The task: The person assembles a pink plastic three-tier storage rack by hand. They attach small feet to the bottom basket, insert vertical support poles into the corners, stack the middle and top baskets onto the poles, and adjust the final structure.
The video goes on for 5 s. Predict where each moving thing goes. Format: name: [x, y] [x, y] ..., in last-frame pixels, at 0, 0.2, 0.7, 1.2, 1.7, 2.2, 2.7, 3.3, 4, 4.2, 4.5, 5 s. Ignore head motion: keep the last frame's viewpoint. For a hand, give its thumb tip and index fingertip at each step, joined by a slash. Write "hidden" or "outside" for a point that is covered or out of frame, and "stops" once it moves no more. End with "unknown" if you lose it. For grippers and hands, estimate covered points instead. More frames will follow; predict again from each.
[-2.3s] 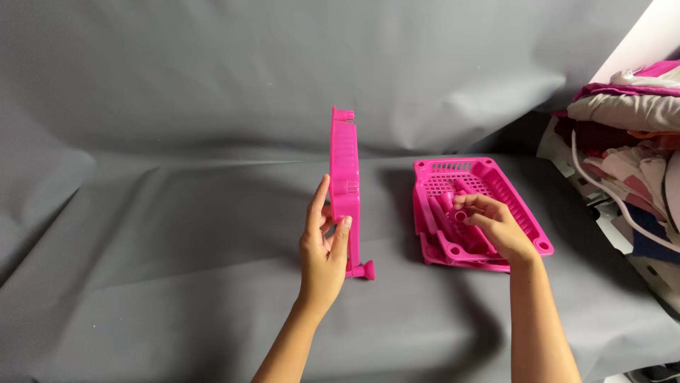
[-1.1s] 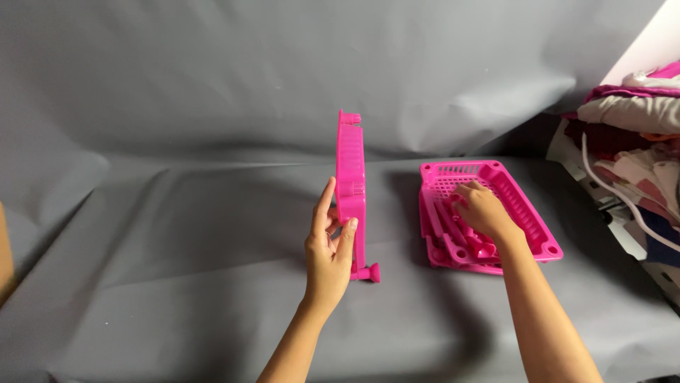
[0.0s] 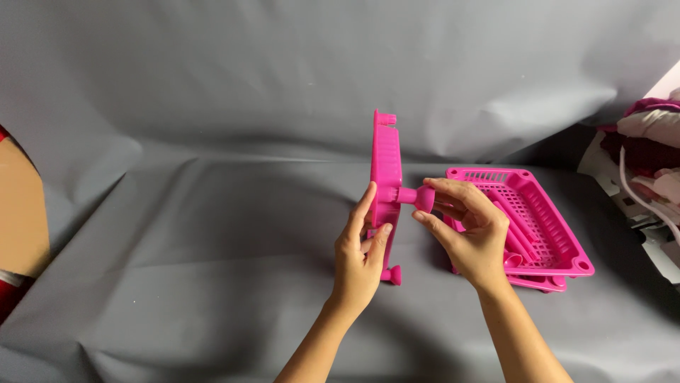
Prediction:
pink perforated plastic basket: [385, 191] [387, 192] [389, 192] [374, 189] [381, 189] [378, 182] [368, 175] [380, 195] [371, 199] stops
small pink plastic foot: [418, 197] [417, 197] [417, 206] [414, 214] [410, 219] [409, 224] [410, 224] [403, 257] [399, 272] [398, 275] [396, 278] [387, 279]
small pink plastic foot: hidden hidden hidden hidden [495, 238] [495, 238] [495, 238] [495, 238] [498, 235] [499, 234] [500, 204] [441, 219]
left hand: [388, 224]/[372, 183] [388, 227]/[375, 185] [393, 227]/[371, 172] [386, 233]/[367, 182] [383, 237]/[364, 188] [379, 238]/[366, 192] [378, 238]/[368, 196] [354, 192]/[333, 153] [382, 226]/[378, 186] [384, 235]/[382, 199] [384, 245]/[383, 209] [376, 245]/[369, 196]
right hand: [418, 214]/[430, 181] [418, 214]/[427, 181] [419, 222]/[425, 187] [422, 228]/[430, 184] [412, 234]/[414, 202] [410, 237]/[412, 214] [408, 232]/[410, 212] [400, 269]/[404, 248] [494, 212]/[496, 201] [500, 230]/[504, 221] [516, 204]/[511, 206] [448, 229]/[446, 201]

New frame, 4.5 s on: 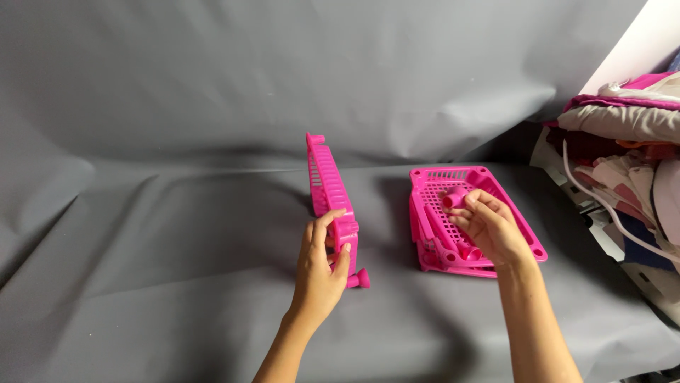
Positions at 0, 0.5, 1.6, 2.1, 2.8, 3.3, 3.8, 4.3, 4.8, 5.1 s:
small pink plastic foot: [360, 279] [351, 281] [344, 281] [344, 283] [350, 284] [354, 296] [351, 294] [350, 301] hidden hidden
small pink plastic foot: [455, 198] [394, 218] [349, 232] [348, 233] [356, 233] [352, 241] [359, 240] [356, 239] [367, 237] [370, 233]
left hand: [346, 247]/[343, 212] [339, 248]/[328, 200] [334, 250]/[318, 202] [332, 249]/[316, 203] [348, 252]/[322, 203] [352, 250]/[324, 204] [353, 248]/[326, 203] [354, 250]/[327, 201] [359, 249]/[337, 198] [357, 246]/[339, 199]
right hand: [471, 197]/[467, 199] [406, 227]/[403, 199] [365, 244]/[365, 211] [365, 240]/[363, 219] [373, 210]/[364, 228] [373, 228]/[367, 230] [371, 216]/[365, 237] [373, 228]/[371, 226] [385, 221]/[375, 231] [380, 214]/[369, 233]

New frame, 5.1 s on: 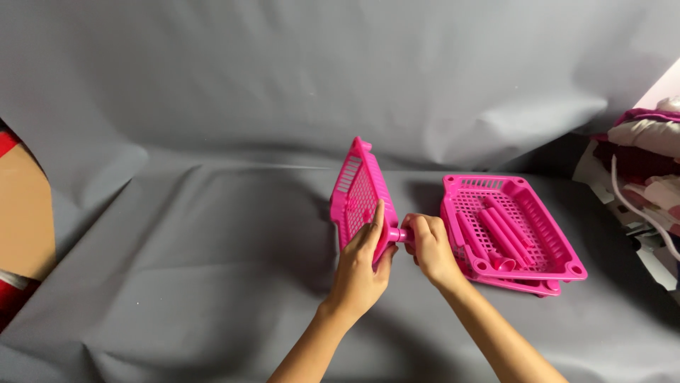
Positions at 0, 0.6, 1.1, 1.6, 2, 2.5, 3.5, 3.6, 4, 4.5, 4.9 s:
pink perforated plastic basket: [361, 204] [383, 185] [370, 200] [379, 206] [376, 206] [368, 207] [369, 209] [371, 208] [383, 213] [381, 208] [354, 209]
small pink plastic foot: [407, 235] [401, 268] [385, 284] [398, 285] [395, 286] [391, 288] [384, 292] [385, 295] hidden hidden hidden
small pink plastic foot: [504, 264] [504, 264] [504, 264] [505, 264] [495, 225] [438, 219] [396, 215] [395, 217] [407, 226] [418, 233] [419, 226]
left hand: [392, 247]/[380, 200] [368, 204]/[354, 167] [386, 213]/[369, 185] [394, 232]/[358, 187] [394, 234]/[368, 191] [388, 236]/[358, 193] [392, 241]/[360, 194] [391, 236]/[354, 193] [398, 241]/[360, 208] [400, 247]/[375, 197] [391, 244]/[385, 200]
right hand: [415, 219]/[403, 237] [412, 260]/[405, 263] [406, 264]/[409, 253] [496, 267]/[506, 256] [508, 227]/[498, 219] [449, 222]/[441, 200] [400, 228]/[404, 195] [399, 233]/[408, 196] [415, 222]/[416, 212] [425, 229]/[422, 209] [436, 212]/[417, 224]

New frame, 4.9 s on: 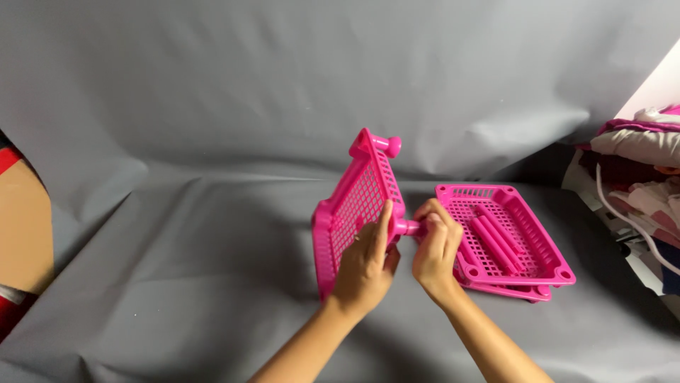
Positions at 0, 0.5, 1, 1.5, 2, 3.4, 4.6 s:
pink perforated plastic basket: [356, 213] [372, 218] [346, 216] [354, 228] [344, 219] [350, 216] [355, 227]
small pink plastic foot: [418, 228] [418, 223] [410, 226] [422, 222] [412, 229] hidden [411, 261]
left hand: [391, 246]/[385, 203] [394, 241]/[380, 192] [381, 244]/[389, 199] [395, 250]/[393, 191] [381, 246]/[399, 197] [301, 235]/[285, 223] [337, 232]/[337, 215]
right hand: [434, 215]/[416, 227] [430, 216]/[418, 209] [418, 211]/[408, 234] [433, 218]/[425, 212] [428, 215]/[410, 231] [387, 236]/[395, 228] [461, 234]/[463, 228]

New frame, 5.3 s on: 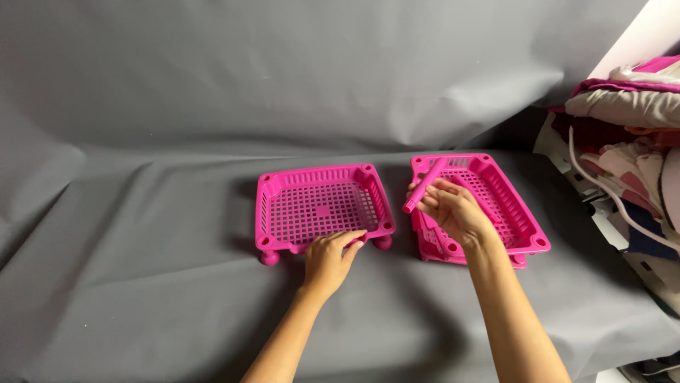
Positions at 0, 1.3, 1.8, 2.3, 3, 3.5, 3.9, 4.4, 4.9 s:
pink plastic support pole: [425, 185] [391, 202] [389, 202] [387, 202] [390, 203] stops
pink plastic support pole: hidden [470, 220] [470, 220] [470, 220] [470, 220] [470, 220] [470, 220] [467, 212] [448, 178]
right hand: [433, 190]/[422, 180] [387, 198]/[397, 189] [382, 192]/[397, 180] [385, 193]/[393, 180] [391, 193]/[395, 177] [388, 195]/[398, 181] [387, 194]/[397, 180] [472, 209]/[475, 201] [449, 185]/[447, 180]

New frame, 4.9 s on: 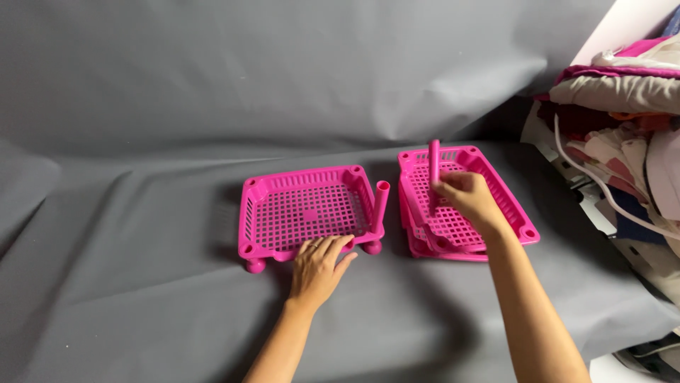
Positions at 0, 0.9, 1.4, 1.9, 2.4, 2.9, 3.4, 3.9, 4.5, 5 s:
pink plastic support pole: [433, 177] [362, 145] [357, 148] [360, 151] [363, 152] [363, 152] [363, 150] [365, 153] [364, 147] [364, 147]
pink plastic support pole: [464, 208] [464, 208] [464, 208] [464, 208] [464, 208] [464, 208] [464, 208] [464, 208] [463, 199] [446, 129]
left hand: [354, 255]/[349, 238] [351, 255]/[350, 241] [352, 255]/[350, 242] [351, 256]/[350, 244] [351, 256]/[349, 244] [351, 256]/[350, 244] [351, 256]/[350, 242] [350, 257]/[349, 243] [311, 241]/[294, 214] [263, 247]/[238, 229]
right hand: [436, 183]/[433, 179] [363, 158]/[366, 147] [353, 140]/[365, 131] [359, 139]/[369, 130] [359, 143]/[372, 137] [357, 142]/[370, 136] [358, 140]/[368, 129] [365, 147]/[373, 133] [461, 214]/[476, 205] [444, 131]/[448, 125]

